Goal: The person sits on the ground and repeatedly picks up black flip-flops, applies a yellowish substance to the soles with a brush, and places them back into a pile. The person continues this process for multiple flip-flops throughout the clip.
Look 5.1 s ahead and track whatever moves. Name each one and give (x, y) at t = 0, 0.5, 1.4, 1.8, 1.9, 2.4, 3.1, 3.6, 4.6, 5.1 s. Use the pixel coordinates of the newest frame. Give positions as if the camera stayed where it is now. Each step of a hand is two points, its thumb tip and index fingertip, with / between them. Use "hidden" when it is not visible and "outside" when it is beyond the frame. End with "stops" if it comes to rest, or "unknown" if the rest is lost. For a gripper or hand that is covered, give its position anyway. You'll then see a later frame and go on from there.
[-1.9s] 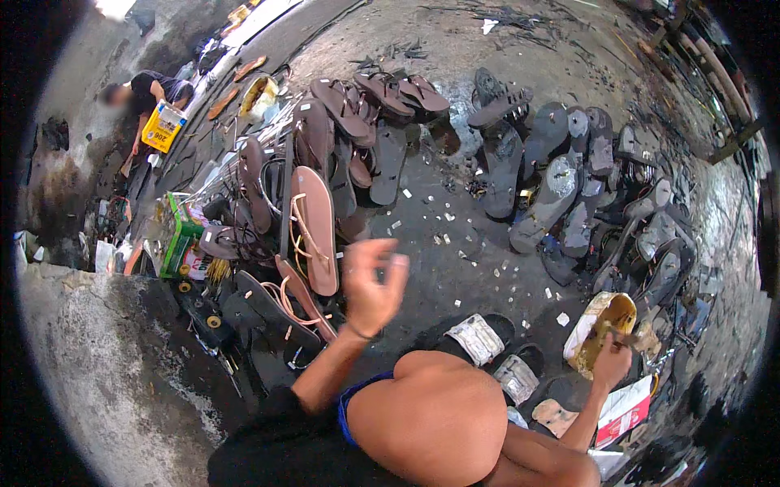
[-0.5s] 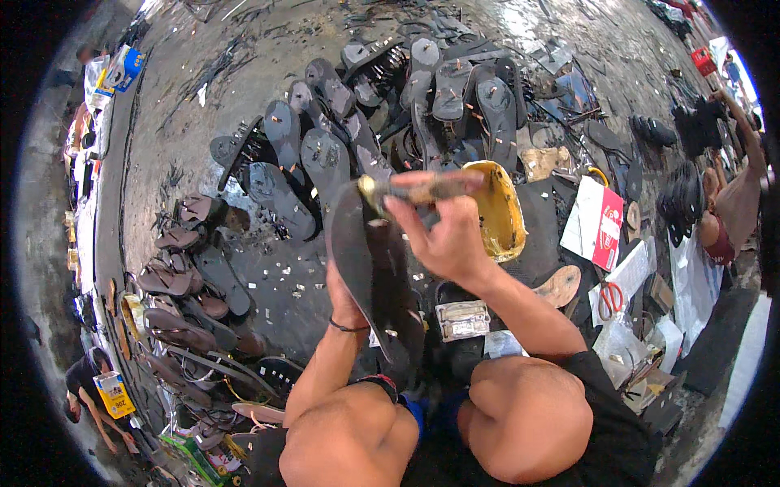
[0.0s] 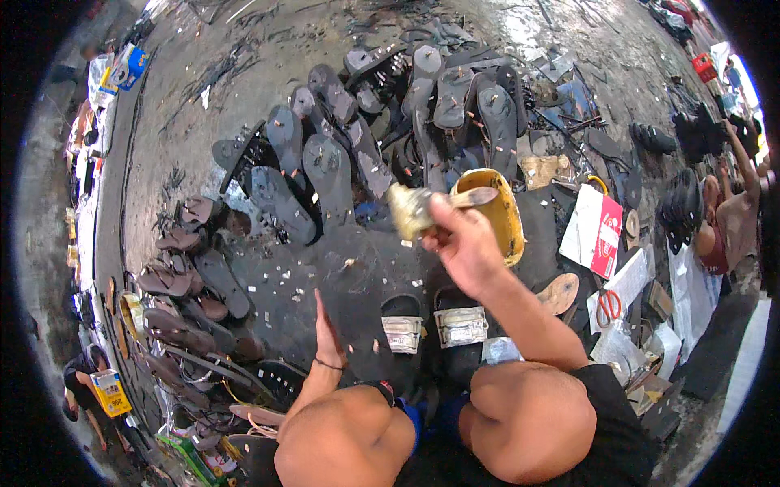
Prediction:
wooden-handled glue brush: (436, 205) (402, 239) (464, 217) (523, 209) (525, 203) (518, 243) (434, 231) (423, 234) (378, 245) (383, 248)
pink flip-flop with black sole and thin straps: (353, 304) (323, 217) (386, 175) (390, 127) stops
dark flip-flop with black sole: hidden hidden hidden (213, 356) (213, 356) (226, 360) (379, 279) (372, 261) (329, 209) (340, 210)
left hand: (313, 286)/(353, 271) (274, 217)/(329, 202) (346, 157)/(392, 150) (383, 265)/(389, 258) (345, 308)/(334, 294) (201, 366)/(192, 356) (345, 247)/(362, 238) (333, 233)/(364, 223) (301, 224)/(354, 217) (312, 229)/(369, 228)
right hand: (437, 200)/(422, 203) (381, 255)/(385, 240) (442, 226)/(441, 212) (505, 217)/(515, 205) (512, 206)/(523, 200) (506, 253)/(521, 252) (409, 251)/(413, 230) (399, 250)/(405, 234) (359, 273)/(358, 250) (362, 270)/(362, 257)

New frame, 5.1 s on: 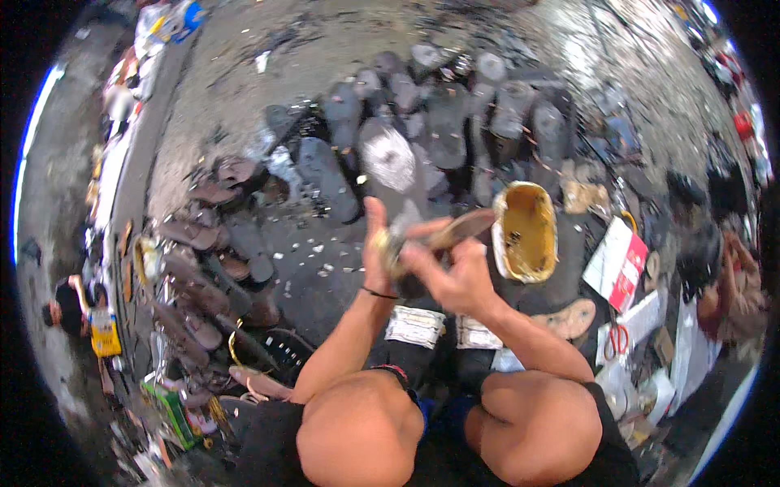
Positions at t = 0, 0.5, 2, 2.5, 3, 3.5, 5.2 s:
wooden-handled glue brush: (436, 237) (550, 230) (468, 206) (451, 247) (476, 207) (493, 211) (541, 234)
dark flip-flop with black sole: (395, 195) (297, 204) stops
black flip-flop with gold straps: (251, 351) (251, 351) (411, 264) (406, 258) (413, 252) (400, 281) (412, 179)
left hand: (365, 206)/(420, 218) (316, 263)/(310, 259) (386, 212)/(421, 219) (376, 225)/(410, 215) (375, 217)/(402, 212) (356, 279)/(404, 279) (356, 221)/(370, 215)
right hand: (412, 254)/(413, 242) (538, 229)/(546, 222) (445, 220)/(453, 197) (428, 262)/(433, 246) (452, 215)/(458, 204) (503, 205)/(488, 205) (519, 236)/(523, 227)

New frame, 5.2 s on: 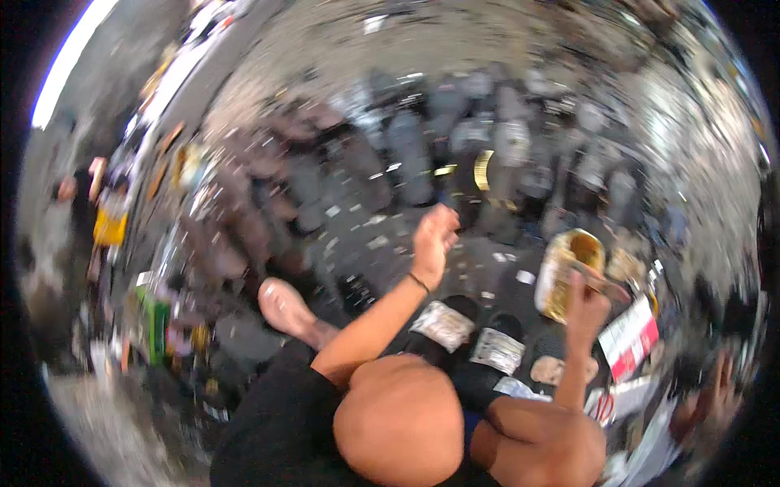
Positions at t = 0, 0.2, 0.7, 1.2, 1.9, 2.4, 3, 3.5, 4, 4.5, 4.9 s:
wooden-handled glue brush: (590, 280) (602, 284) (600, 311) (579, 316) (538, 255) (536, 246) (531, 245) (555, 227) (549, 254) (592, 278) (594, 320)
pink flip-flop with black sole: (296, 314) (296, 314) (306, 301) (459, 278) (511, 263) (507, 252) (497, 210) (514, 192) (467, 176) (470, 104) (470, 104)
black multi-strap sandal: (356, 292) (356, 292) (356, 292) (356, 292) (356, 292) (356, 292) (356, 292) (356, 292) (356, 292) (356, 292) (421, 287)
left hand: (434, 201)/(444, 201) (394, 305)/(388, 294) (313, 287)/(316, 281) (473, 304)/(474, 273) (482, 220)/(502, 225) (469, 206)/(490, 216) (455, 208)/(482, 222) (478, 181)/(502, 191) (443, 160)/(473, 168) (371, 323)/(325, 291) (406, 306)/(395, 282)
right hand: (573, 274)/(576, 268) (595, 279)/(605, 282) (585, 317)/(595, 315) (574, 321)/(573, 316) (529, 252)/(538, 240) (540, 244)/(535, 232) (517, 248)/(524, 236) (542, 227)/(544, 217) (526, 253)/(528, 243) (592, 283)/(599, 278) (580, 322)/(588, 318)

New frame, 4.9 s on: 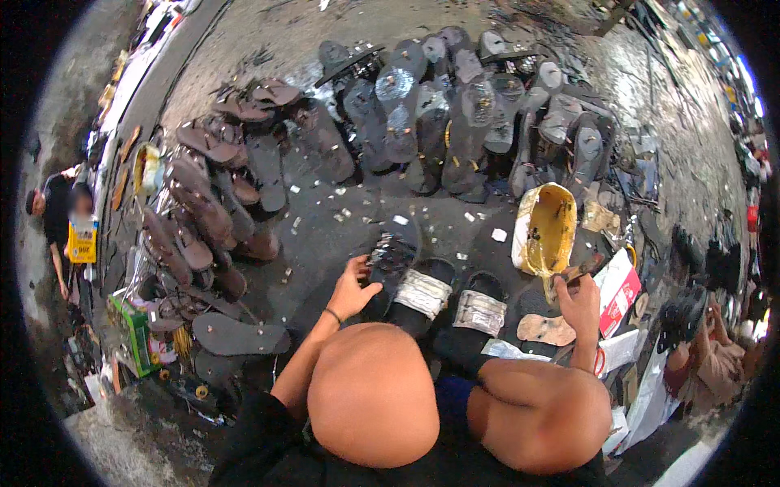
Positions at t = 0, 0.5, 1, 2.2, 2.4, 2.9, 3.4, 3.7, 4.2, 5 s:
wooden-handled glue brush: (573, 276) (569, 272) (565, 233) (530, 157) (529, 137) (516, 171) (540, 151) (530, 149) (539, 136) (565, 295)
black multi-strap sandal: (390, 259) (396, 247) (398, 220) (443, 163) (453, 166) (448, 170) (441, 168) (435, 165) (448, 183) (517, 144)
left hand: (378, 282)/(364, 259) (404, 286)/(400, 268) (380, 197)/(392, 185) (401, 142)/(418, 140) (413, 157)/(417, 150) (427, 142)/(455, 151) (402, 148)/(412, 140) (394, 159)/(400, 154) (410, 143)/(449, 148) (520, 111)/(550, 125)
right hand: (559, 280)/(566, 276) (552, 275)/(554, 266) (545, 236)/(549, 221) (507, 159)/(514, 150) (514, 143)/(517, 138) (484, 182)/(489, 164) (520, 144)/(530, 137) (514, 147)/(522, 138) (507, 145)/(514, 128) (552, 288)/(554, 283)

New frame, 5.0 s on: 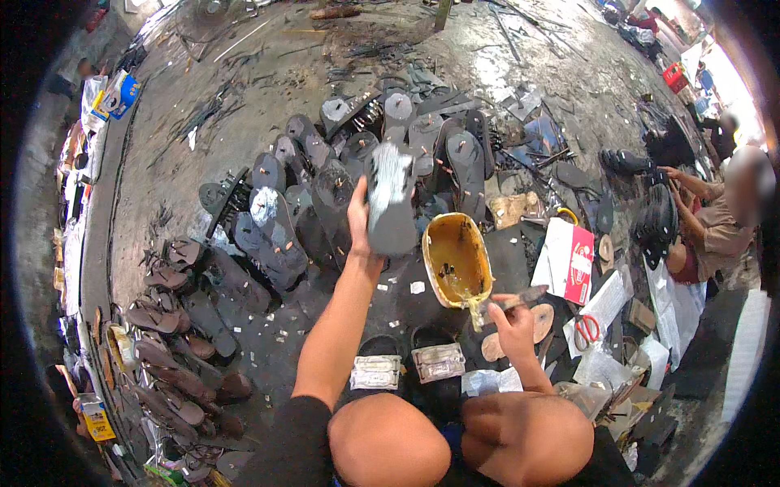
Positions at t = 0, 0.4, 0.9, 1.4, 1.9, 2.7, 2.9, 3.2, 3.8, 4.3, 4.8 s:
wooden-handled glue brush: (507, 304) (521, 317) (506, 302) (490, 260) (402, 138) (456, 260) (491, 254) (502, 313) (356, 287) (361, 283) (340, 308)
yellow glue tub: (457, 259) (468, 260) (441, 293) stops
black multi-strap sandal: (391, 198) (424, 138) (424, 138) (424, 138) (407, 122) (404, 136) stops
pink flip-flop with dark gray sole: (238, 464) (238, 464) (238, 464) (238, 464) (238, 464) (243, 451) (271, 409) (329, 382) (322, 342) (315, 312) (283, 285)
left hand: (366, 177)/(402, 170) (430, 244)/(419, 234) (428, 307)/(407, 288) (330, 356)/(325, 347) (323, 410)/(316, 403) (275, 447)/(267, 452) (308, 410)/(282, 401) (379, 361)/(361, 337) (301, 306)/(327, 285) (302, 318)/(313, 296) (251, 288)/(293, 271)
right hand: (490, 307)/(492, 300) (509, 314)/(507, 302) (500, 312)/(494, 293) (478, 247)/(482, 249) (417, 154)/(426, 142) (455, 259)/(458, 249) (469, 274)/(477, 266) (492, 319)/(500, 313) (343, 303)/(342, 289) (339, 295)/(337, 284) (327, 316)/(328, 298)

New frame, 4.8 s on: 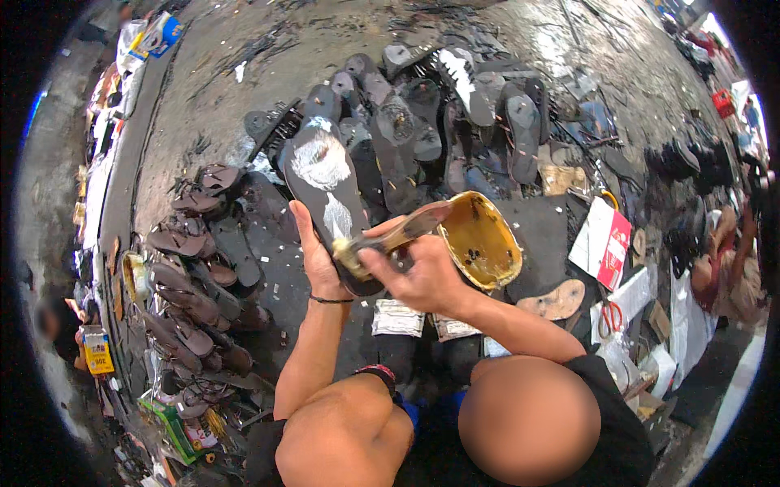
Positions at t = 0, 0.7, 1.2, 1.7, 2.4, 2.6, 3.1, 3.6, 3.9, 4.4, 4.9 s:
wooden-handled glue brush: (390, 237) (428, 194) (487, 214) (534, 256) (393, 216) (408, 225) (419, 220) (394, 223) (394, 222) (391, 222) (486, 208)
pink flip-flop with dark gray sole: (331, 205) (339, 215) (288, 196) stops
brown flip-flop with black sole: (200, 400) (200, 400) (200, 400) (243, 284) (379, 282) (369, 280) (361, 248) (337, 229) (350, 220) (335, 221) (431, 147)
left hand: (293, 207)/(339, 197) (300, 216)/(356, 203) (256, 250)/(248, 248) (253, 305)/(248, 294) (342, 244)/(368, 234) (338, 246)/(366, 234) (326, 238)/(352, 231) (292, 239)/(345, 233) (295, 221)/(343, 212) (294, 223)/(344, 211) (289, 253)/(290, 247)
right hand: (375, 244)/(378, 225) (402, 214)/(405, 206) (457, 231)/(460, 219) (524, 263)/(534, 254) (390, 229)/(393, 208) (384, 241)/(387, 222) (389, 226)/(387, 217) (372, 242)/(372, 225) (373, 241)/(375, 227) (376, 242)/(376, 229) (468, 214)/(466, 214)

